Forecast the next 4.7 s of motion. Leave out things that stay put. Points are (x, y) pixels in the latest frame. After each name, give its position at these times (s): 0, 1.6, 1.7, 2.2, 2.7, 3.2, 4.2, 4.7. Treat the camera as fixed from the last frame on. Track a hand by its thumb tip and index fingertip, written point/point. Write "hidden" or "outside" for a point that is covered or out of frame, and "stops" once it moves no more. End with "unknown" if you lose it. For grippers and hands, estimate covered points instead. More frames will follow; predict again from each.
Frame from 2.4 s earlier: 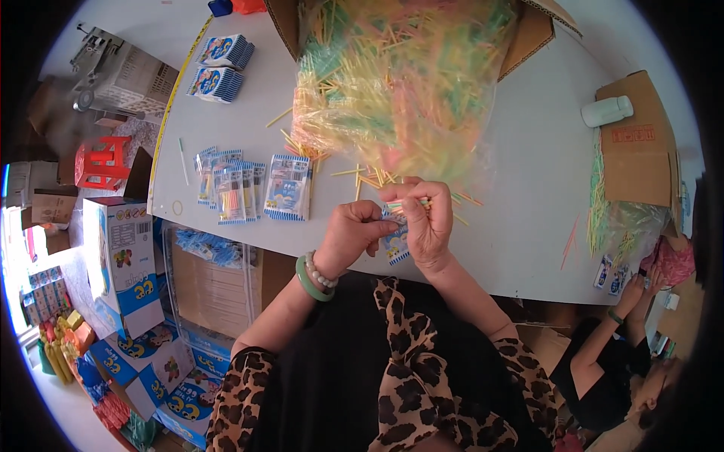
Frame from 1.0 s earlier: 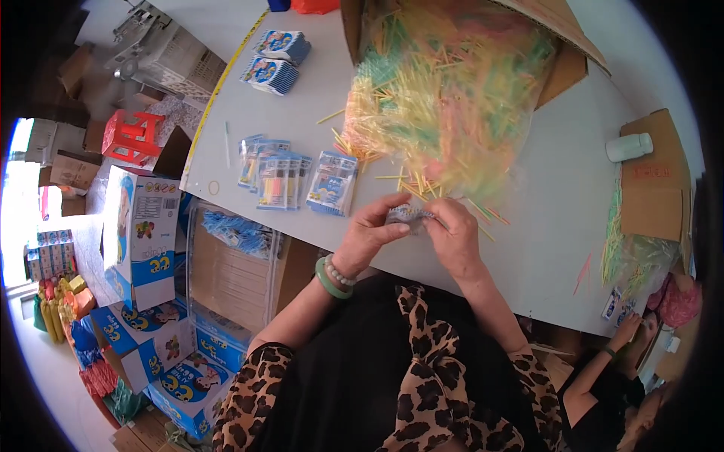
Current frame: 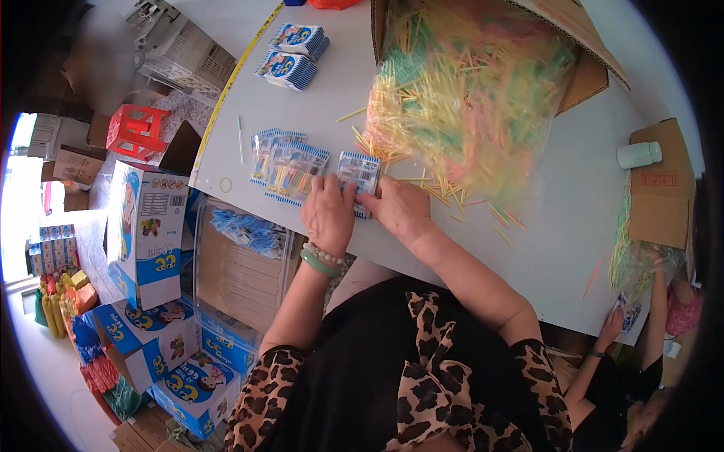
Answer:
blue and white candy packet: (358, 177) (385, 185) (388, 211) (432, 242) (430, 225) (426, 215) (416, 223) (427, 231)
left hand: (349, 187)/(336, 181) (347, 197)/(334, 180) (375, 211)/(369, 196) (421, 236)/(427, 232) (420, 221)/(428, 215) (417, 211)/(424, 205) (390, 220)/(396, 212) (407, 234)/(412, 231)
right hand: (361, 198)/(383, 196) (392, 195)/(401, 199) (387, 219)/(396, 223) (477, 169)/(478, 148) (444, 180)/(435, 162) (459, 178)/(457, 165) (418, 220)/(420, 212) (417, 228)/(419, 215)

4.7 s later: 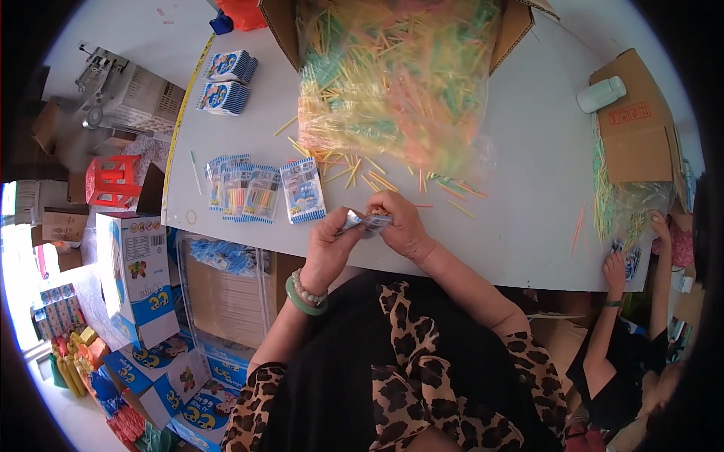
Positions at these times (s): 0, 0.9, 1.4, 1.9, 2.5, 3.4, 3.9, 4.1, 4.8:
blue and white candy packet: (365, 221) (353, 231) (378, 229) (394, 236) (395, 230) (370, 212) (274, 202) (248, 186) (255, 199)
bunch of colored candy sticks: (379, 211) (385, 204) (391, 198) (393, 203) (391, 213) hidden hidden hidden hidden
left hand: (361, 228)/(364, 224) (351, 223)/(348, 219) (369, 221)/(365, 222) (390, 233)/(377, 239) (389, 230)/(387, 226) (358, 218)/(363, 201) (272, 206)/(274, 207) (252, 192)/(250, 189) (337, 205)/(334, 205)
right hand: (372, 220)/(370, 207) (384, 204)/(381, 200) (395, 175)/(385, 170) (403, 182)/(396, 183) (397, 197)/(393, 201) (384, 216)/(382, 209) (362, 221)/(363, 207) (375, 199)/(381, 181) (339, 156)/(342, 134)

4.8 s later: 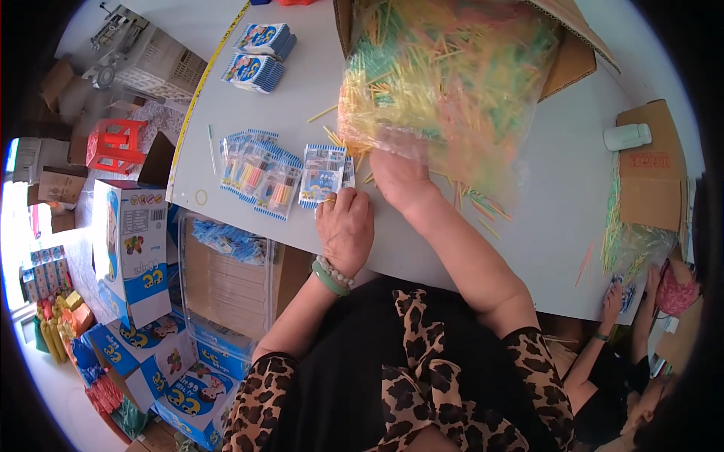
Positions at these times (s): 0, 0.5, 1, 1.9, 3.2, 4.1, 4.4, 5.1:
blue and white candy packet: (322, 174) (322, 174) (322, 174) (322, 174) (322, 174) (322, 174) (323, 172) (344, 195)
bunch of colored candy sticks: hidden hidden (403, 205) (456, 214) (412, 215) (422, 228) (422, 224) (423, 214)
left hand: (366, 206)/(363, 206) (364, 208)/(363, 203) (396, 191)/(384, 162) (399, 275)/(400, 269) (397, 219)/(396, 194) (323, 181)/(299, 162) (325, 168)/(299, 160) (358, 195)/(357, 187)
right hand: (372, 155)/(378, 131) (387, 143)/(389, 138) (396, 204)/(392, 184) (444, 218)/(446, 210) (399, 219)/(404, 220) (410, 230)/(414, 221) (408, 236)/(411, 231) (407, 217)/(404, 205)

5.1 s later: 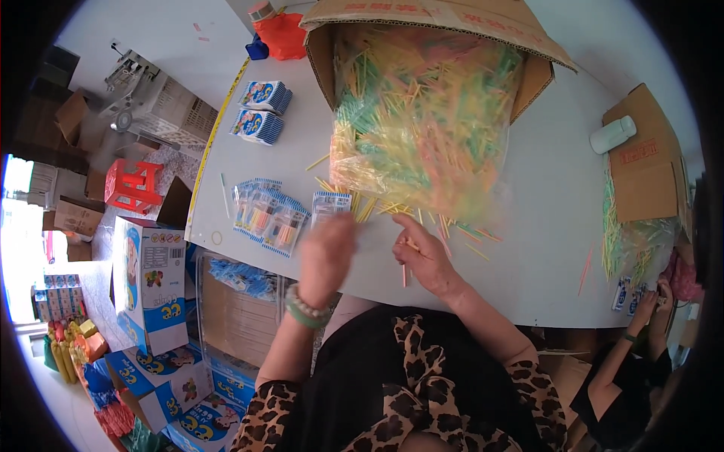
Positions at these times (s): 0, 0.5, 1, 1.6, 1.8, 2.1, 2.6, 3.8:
blue and white candy packet: (337, 232) (395, 254) (394, 258) (412, 257) (414, 260) (414, 259) (416, 257) (395, 252)
bunch of colored candy sticks: (412, 244) (422, 245) (426, 241) (433, 235) (437, 239) (436, 238) (430, 240) (416, 241)
left hand: (350, 231)/(350, 224) (395, 246)/(391, 249) (390, 252)/(379, 259) (408, 261)/(399, 264) (410, 261)/(403, 263) (411, 262)/(405, 264) (412, 266)/(410, 263) (392, 243)/(401, 239)
right hand: (397, 248)/(394, 237) (406, 245)/(406, 241) (416, 258)/(415, 251) (427, 219)/(431, 221) (433, 223)/(438, 225) (439, 217)/(441, 220) (429, 226)/(429, 229) (419, 251)/(416, 236)

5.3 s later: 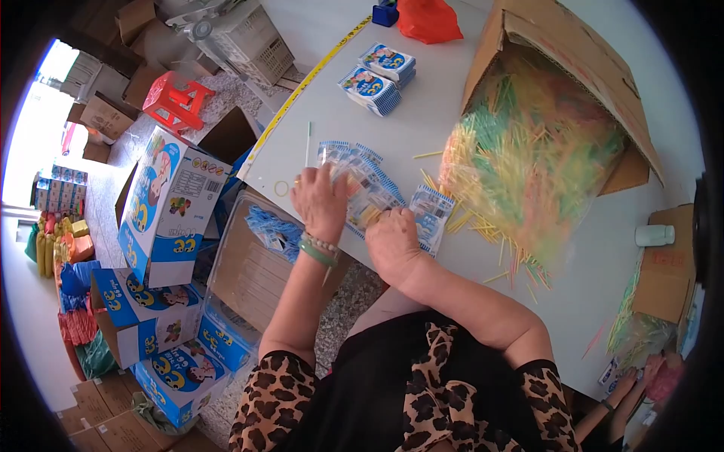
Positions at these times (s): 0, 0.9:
blue and white candy packet: (371, 210) (353, 190)
left hand: (349, 179)/(335, 172) (354, 198)/(342, 175)
right hand: (377, 241)/(378, 236) (358, 217)/(367, 203)

